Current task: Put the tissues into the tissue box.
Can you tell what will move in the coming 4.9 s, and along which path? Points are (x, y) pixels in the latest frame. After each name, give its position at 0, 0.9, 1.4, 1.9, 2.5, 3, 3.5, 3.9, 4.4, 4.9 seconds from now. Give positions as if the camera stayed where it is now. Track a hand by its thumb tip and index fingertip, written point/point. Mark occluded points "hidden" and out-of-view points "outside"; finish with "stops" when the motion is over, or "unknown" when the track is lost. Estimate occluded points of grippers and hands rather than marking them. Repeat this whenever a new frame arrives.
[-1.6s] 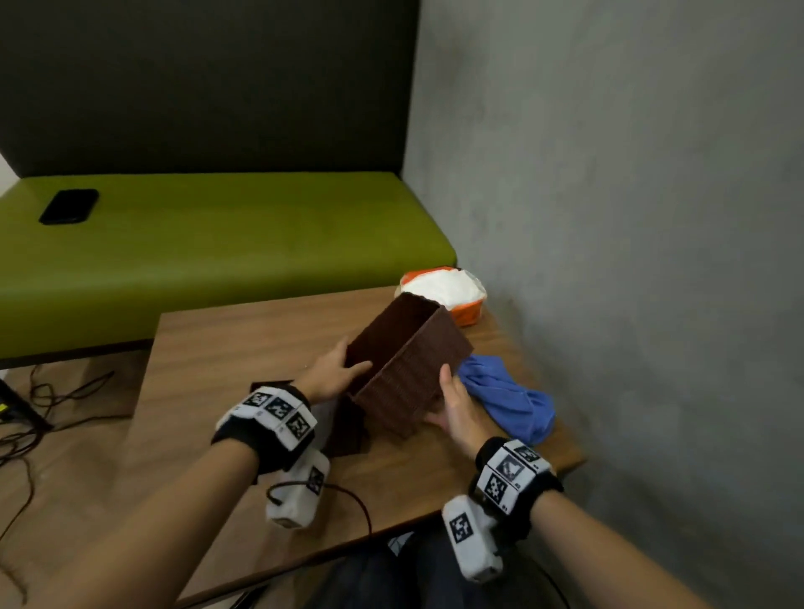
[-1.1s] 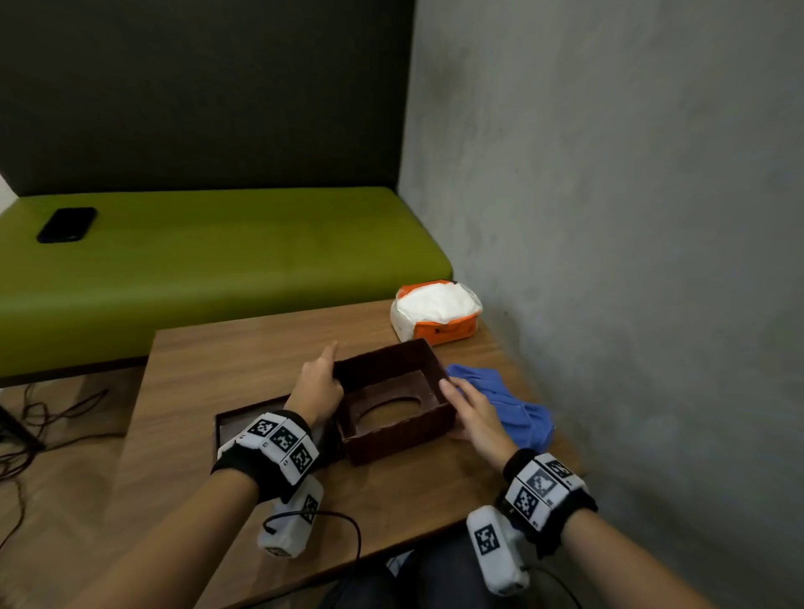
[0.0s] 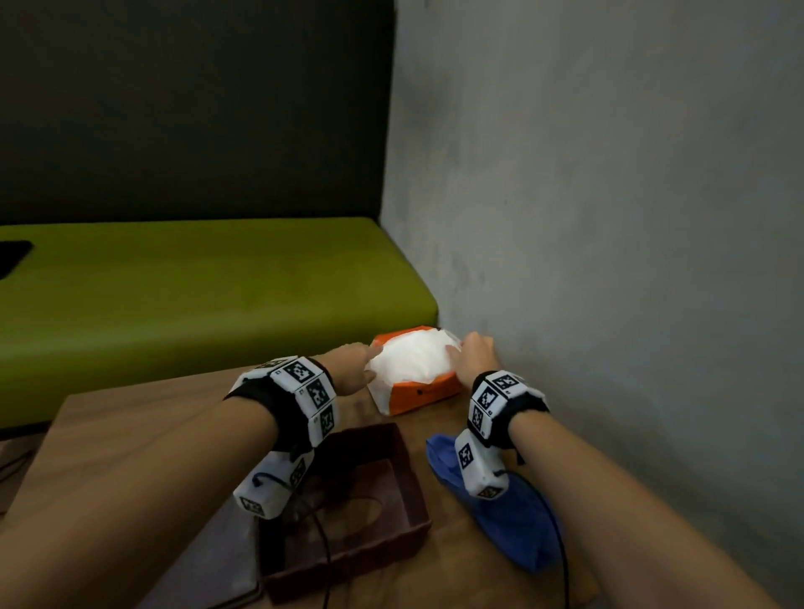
stack of white tissues: (413, 357) (410, 355) (414, 351) (409, 342) (355, 425) (344, 496) (346, 495) (349, 491) stops
left hand: (373, 371)/(377, 346) (383, 369)/(370, 373) (383, 368)/(372, 368) (376, 353)/(372, 367) (332, 388)/(352, 397) (315, 472)/(318, 467) (327, 470)/(341, 434) (321, 506)/(323, 460) (343, 455)/(333, 426) (408, 402)/(382, 337)
right hand: (450, 345)/(465, 352) (418, 365)/(447, 353) (422, 342)/(446, 340) (428, 323)/(443, 306) (404, 387)/(417, 386) (389, 457)/(391, 439) (378, 453)/(363, 425) (387, 494)/(378, 474) (411, 423)/(405, 422) (431, 364)/(435, 363)

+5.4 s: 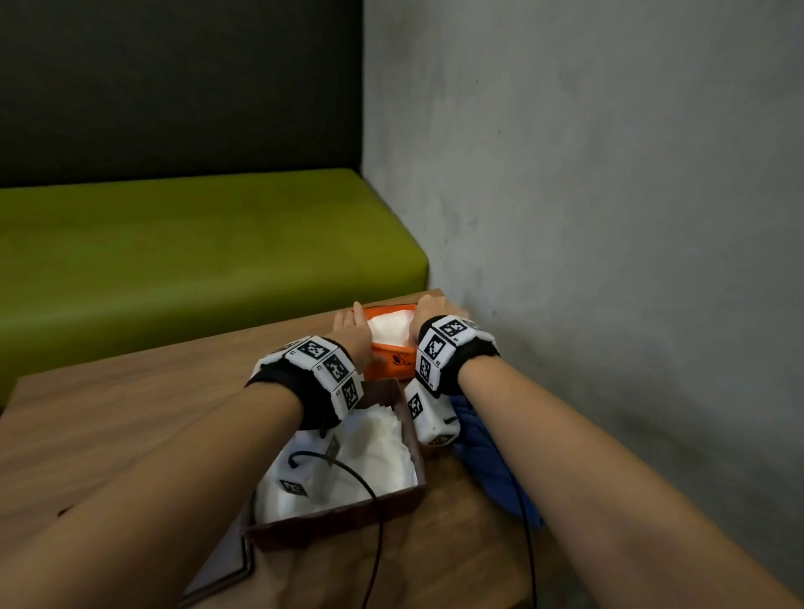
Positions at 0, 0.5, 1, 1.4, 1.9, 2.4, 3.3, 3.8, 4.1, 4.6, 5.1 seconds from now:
stack of white tissues: (392, 328) (392, 328) (396, 332) (397, 327) (392, 328) (395, 325) (408, 263) (289, 471) (294, 474) (298, 444) (296, 465)
left hand: (388, 359)/(352, 303) (395, 360)/(356, 305) (395, 368)/(358, 306) (393, 369)/(354, 305) (387, 371)/(344, 303) (395, 362)/(339, 307) (382, 323)/(353, 293) (291, 361)/(317, 372) (268, 435)/(286, 366) (293, 407)/(279, 360) (287, 389)/(308, 386)
right hand: (418, 326)/(423, 318) (413, 353)/(422, 341) (401, 351)/(421, 326) (398, 354)/(427, 325) (399, 341)/(414, 321) (399, 336)/(405, 326) (437, 256)/(445, 239) (373, 348)/(382, 341) (359, 382)/(387, 351) (365, 385)/(397, 334) (370, 382)/(372, 397)

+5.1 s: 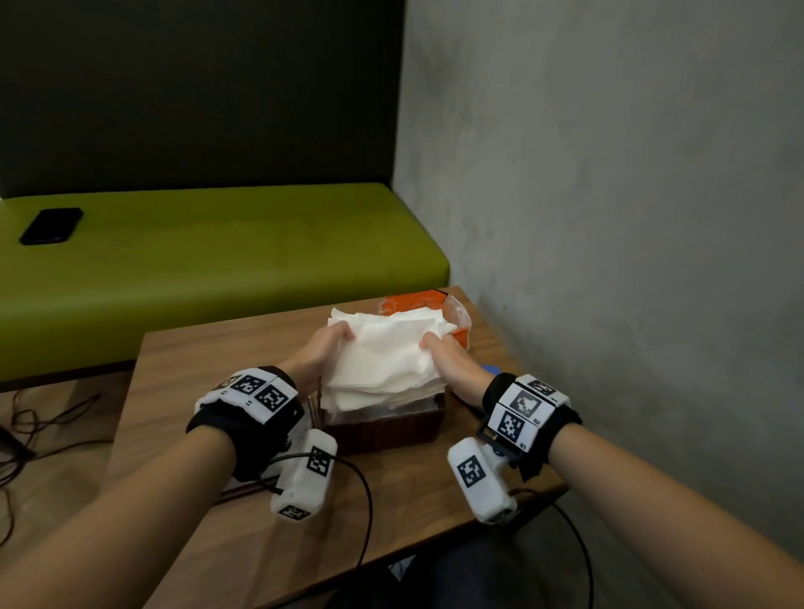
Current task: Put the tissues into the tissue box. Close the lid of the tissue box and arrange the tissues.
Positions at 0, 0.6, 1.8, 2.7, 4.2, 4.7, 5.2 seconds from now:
flat dark brown box lid: (270, 458) (270, 458) (270, 458) (270, 458) (270, 458) (245, 441) (232, 434)
stack of white tissues: (383, 359) (383, 378) (396, 377) (387, 384) (376, 382) (383, 373) (383, 373)
left hand: (354, 341)/(366, 342) (350, 349)/(353, 350) (380, 387)/(385, 352) (372, 413)/(380, 357) (365, 389)/(363, 378) (341, 379)/(345, 360) (243, 322)/(250, 337)
right hand: (412, 338)/(411, 351) (421, 357)/(425, 340) (427, 356)/(410, 345) (417, 403)/(382, 359) (415, 393)/(391, 365) (303, 478)/(301, 461) (297, 371)/(306, 378)

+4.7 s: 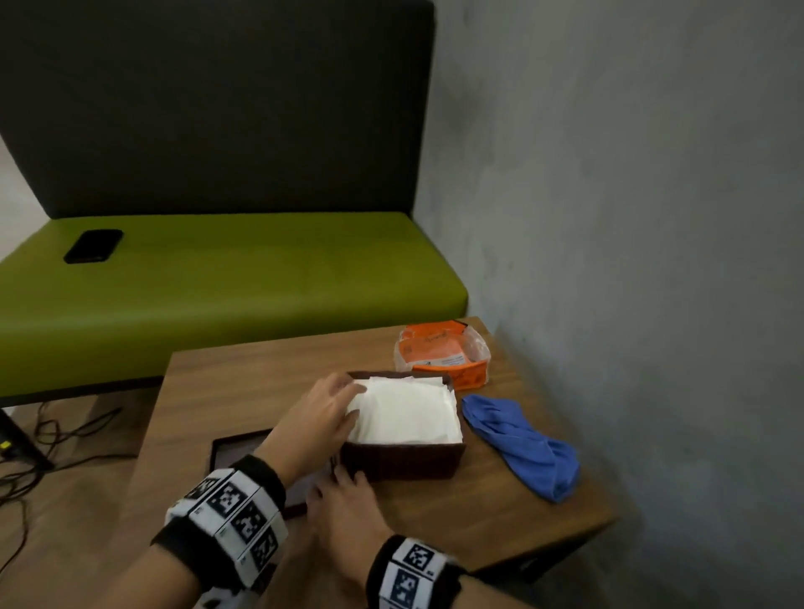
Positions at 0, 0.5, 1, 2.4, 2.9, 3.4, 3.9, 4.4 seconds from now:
brown woven tissue box: (402, 429) (402, 429) (402, 429) (412, 450) (416, 407) (415, 415) (406, 428) (408, 431)
flat dark brown box lid: (266, 467) (265, 461) (425, 398) (407, 405) (412, 419) hidden hidden hidden
left hand: (362, 408)/(365, 388) (272, 348)/(278, 362) (374, 366)/(361, 353) (354, 385)/(350, 378) (337, 343)/(353, 361) (399, 418)/(374, 389) (383, 394)/(386, 387) (392, 391)/(392, 388)
right hand: (319, 508)/(317, 489) (324, 401)/(331, 407) (454, 346)/(459, 344) (442, 388)/(453, 363) (474, 340)/(460, 360) (438, 401)/(451, 377) (428, 396)/(430, 384) (411, 401)/(423, 392)

